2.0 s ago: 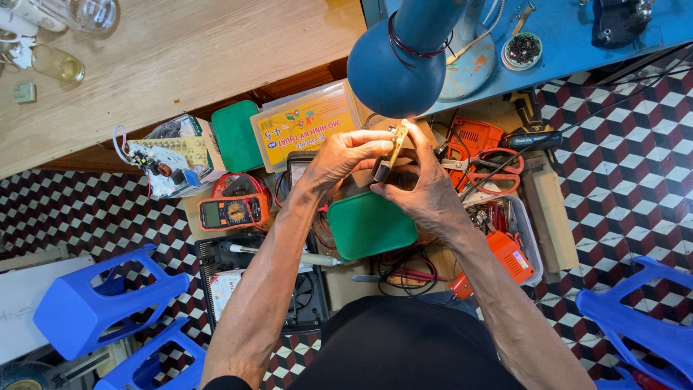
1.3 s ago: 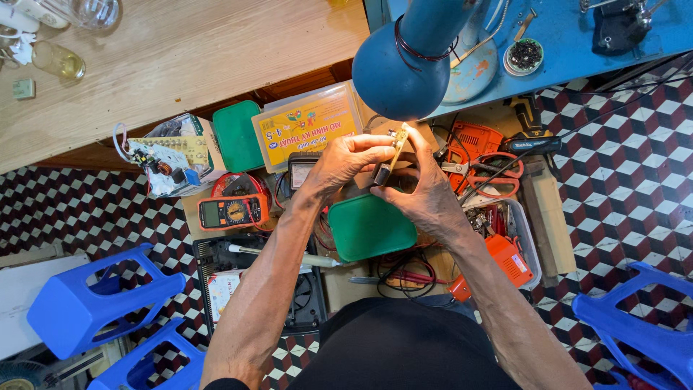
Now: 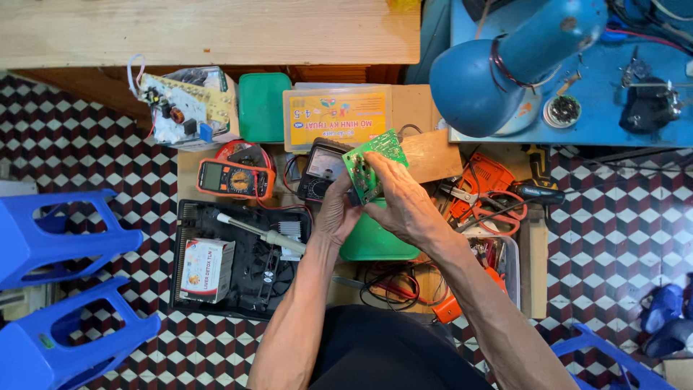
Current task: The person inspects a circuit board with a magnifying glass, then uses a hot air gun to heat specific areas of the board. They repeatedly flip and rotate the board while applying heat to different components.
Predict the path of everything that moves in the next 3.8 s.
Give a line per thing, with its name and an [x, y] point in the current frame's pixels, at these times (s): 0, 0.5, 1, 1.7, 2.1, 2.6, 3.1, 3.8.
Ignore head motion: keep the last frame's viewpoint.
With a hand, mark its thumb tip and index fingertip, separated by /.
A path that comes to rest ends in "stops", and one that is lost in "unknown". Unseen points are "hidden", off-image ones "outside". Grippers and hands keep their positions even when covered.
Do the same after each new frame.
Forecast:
green circuit board: [375, 165] [361, 162] [358, 162] [362, 162] [363, 161] [369, 160] [401, 159] [424, 161]
left hand: [349, 173]/[359, 162] [335, 178]/[346, 170] [333, 179]/[346, 168] [335, 178]/[349, 165] [337, 175]/[351, 162] [349, 172]/[359, 159] [394, 160]/[404, 148] [427, 178]/[427, 164]
right hand: [368, 211]/[370, 154] [353, 207]/[353, 180] [350, 198]/[346, 161] [352, 197]/[348, 178] [351, 196]/[348, 175] [358, 195]/[356, 177] [405, 187]/[411, 167] [437, 202]/[450, 180]

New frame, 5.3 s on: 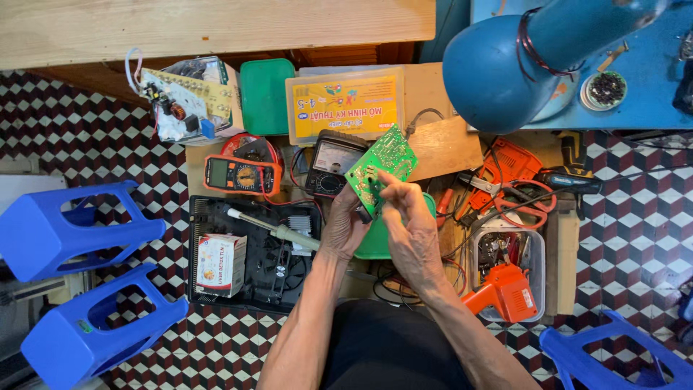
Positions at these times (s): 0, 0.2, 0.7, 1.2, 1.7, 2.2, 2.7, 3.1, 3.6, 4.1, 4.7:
green circuit board: [381, 167] [379, 168] [378, 162] [391, 162] [409, 149] [390, 160] [374, 161] [370, 167] [369, 171] [366, 178] [361, 172]
orange soldering gun: [504, 292] [504, 292] [504, 292] [504, 292] [504, 292] [504, 292] [504, 292] [504, 292] [504, 292] [537, 338] outside
left hand: [357, 187]/[368, 169] [357, 189]/[368, 168] [356, 189]/[368, 168] [381, 167]/[389, 149] [396, 152]/[409, 137] [380, 160]/[389, 145] [352, 171]/[362, 158] [339, 179]/[352, 169] [338, 183]/[350, 171] [334, 185]/[347, 173] [330, 182]/[341, 171]
right hand: [384, 205]/[383, 193] [387, 199]/[384, 189] [379, 197]/[375, 184] [388, 200]/[398, 170] [411, 179]/[420, 154] [378, 200]/[394, 169] [385, 181]/[378, 166] [399, 189]/[393, 171] [550, 333]/[540, 331] [502, 320]/[488, 326] [650, 204]/[651, 199]

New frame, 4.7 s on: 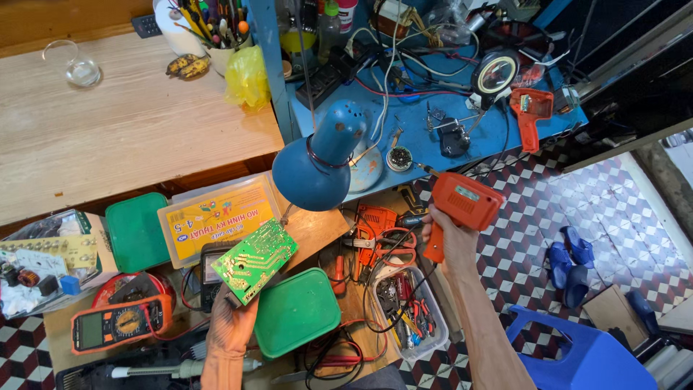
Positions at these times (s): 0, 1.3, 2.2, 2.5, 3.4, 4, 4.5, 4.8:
orange soldering gun: [460, 206] [455, 194] [451, 194] stops
right hand: [435, 209]/[437, 206] [427, 197]/[429, 199] [424, 197]/[426, 199] [424, 197]/[426, 198] [420, 198]/[422, 201] stops

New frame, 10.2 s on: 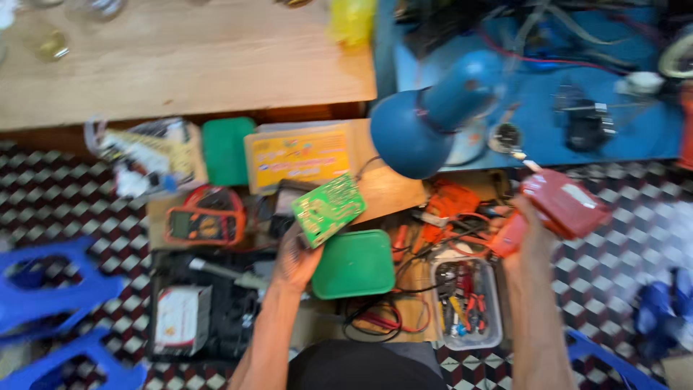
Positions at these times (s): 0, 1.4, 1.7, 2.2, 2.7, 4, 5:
orange soldering gun: [557, 208] [390, 230] stops
right hand: [514, 198]/[516, 197] [358, 245]/[360, 243] stops

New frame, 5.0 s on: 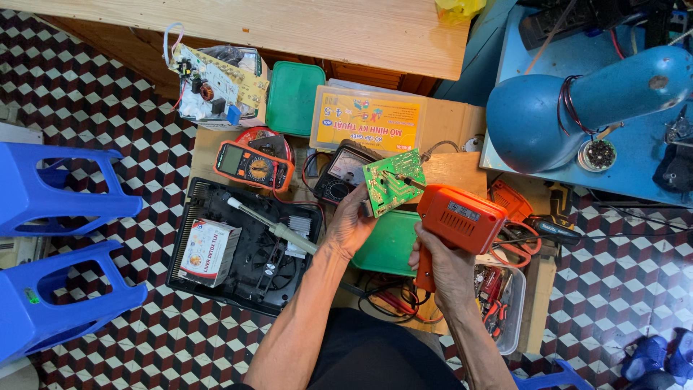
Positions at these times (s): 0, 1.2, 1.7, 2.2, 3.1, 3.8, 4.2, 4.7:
orange soldering gun: [458, 224] [484, 242] [625, 270] [640, 251] [642, 250] [646, 248] stops
right hand: [419, 229]/[420, 227] [444, 241]/[446, 233] [581, 246]/[576, 245] [603, 229]/[598, 232] [605, 226]/[600, 229] [610, 223]/[604, 226] stops

